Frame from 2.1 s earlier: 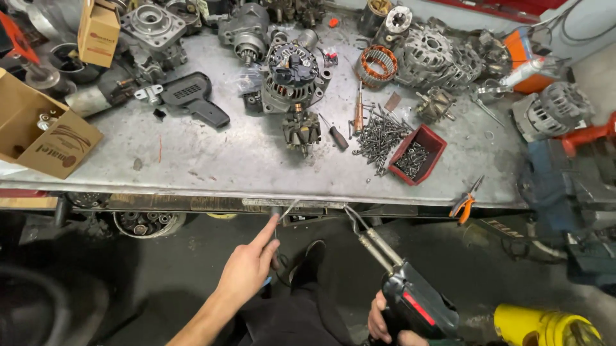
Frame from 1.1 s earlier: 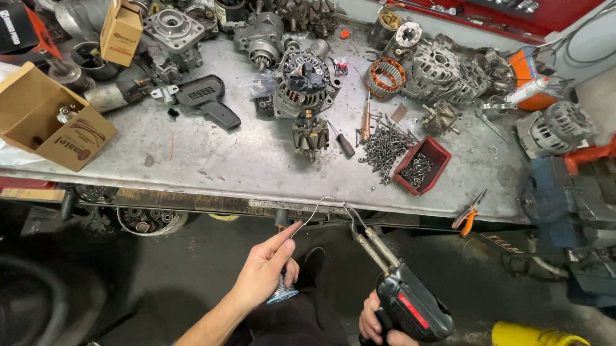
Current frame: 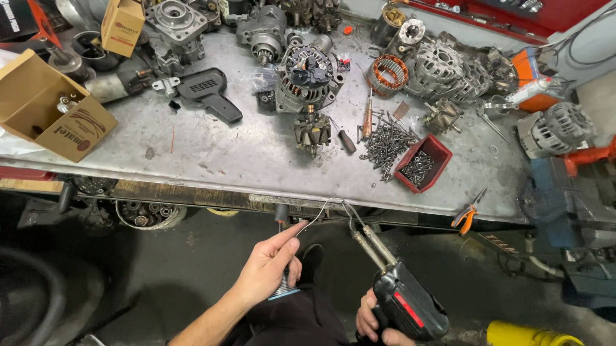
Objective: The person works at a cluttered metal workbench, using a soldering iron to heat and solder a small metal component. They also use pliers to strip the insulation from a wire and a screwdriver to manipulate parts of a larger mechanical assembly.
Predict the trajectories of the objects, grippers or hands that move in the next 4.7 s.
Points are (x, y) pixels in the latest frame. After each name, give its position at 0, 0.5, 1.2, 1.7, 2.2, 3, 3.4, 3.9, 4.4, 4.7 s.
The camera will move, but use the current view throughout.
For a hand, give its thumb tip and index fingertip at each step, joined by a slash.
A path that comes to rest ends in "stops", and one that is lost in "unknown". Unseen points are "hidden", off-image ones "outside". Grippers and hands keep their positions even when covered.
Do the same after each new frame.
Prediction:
black soldering gun with red label: (403, 295) (405, 287) (413, 222) hidden hidden (363, 153) (363, 151) (361, 150) (361, 158) (351, 148)
silver solder wire on spool: (322, 210) (317, 201) hidden hidden (291, 123) (293, 127) (292, 124) stops
left hand: (295, 241)/(307, 223) (291, 234)/(303, 217) (270, 167)/(271, 149) (260, 140)/(254, 120) (271, 143)/(275, 129) (274, 149)/(278, 132) (273, 150)/(276, 131) (273, 147)/(275, 128) stops
right hand: (386, 337)/(371, 297) (383, 321)/(367, 293) (389, 246)/(388, 212) unknown

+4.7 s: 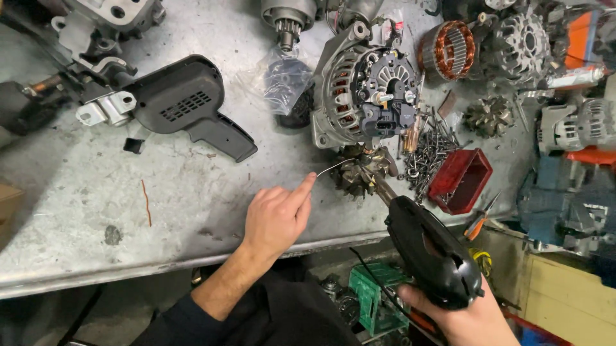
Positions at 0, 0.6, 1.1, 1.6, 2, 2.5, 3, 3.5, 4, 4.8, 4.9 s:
black soldering gun with red label: (427, 245) (462, 270) (490, 290) (490, 288) (460, 248) (443, 237) (444, 234) (440, 234) (444, 237) (434, 237) (432, 237)

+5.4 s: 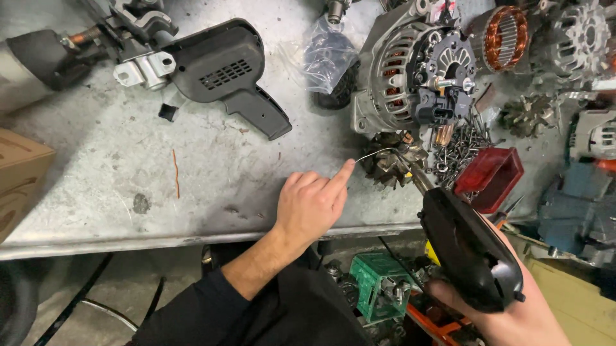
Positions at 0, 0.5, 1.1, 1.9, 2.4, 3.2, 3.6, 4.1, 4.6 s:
black soldering gun with red label: (465, 243) (477, 248) (471, 248) (472, 250) (472, 250) (475, 253) (475, 254) (473, 256) (481, 258)
right hand: (434, 285)/(455, 212) (443, 291)/(460, 228) (440, 291)/(458, 233) (438, 291)/(457, 234) (437, 291)/(457, 235) (439, 293)/(458, 240) (436, 295)/(455, 238) (439, 296)/(462, 234) (447, 292)/(473, 221)

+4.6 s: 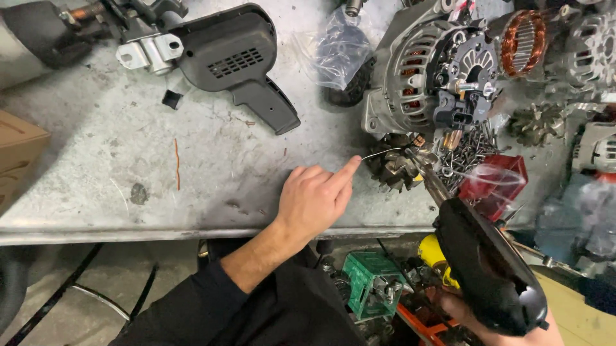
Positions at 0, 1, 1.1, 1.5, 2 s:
black soldering gun with red label: (485, 259) (475, 258) stops
silver solder wire on spool: (380, 152) (371, 151) stops
left hand: (347, 182)/(359, 159) (341, 181)/(350, 157) stops
right hand: (451, 293)/(477, 223) (442, 298)/(466, 228) (438, 295)/(462, 224) stops

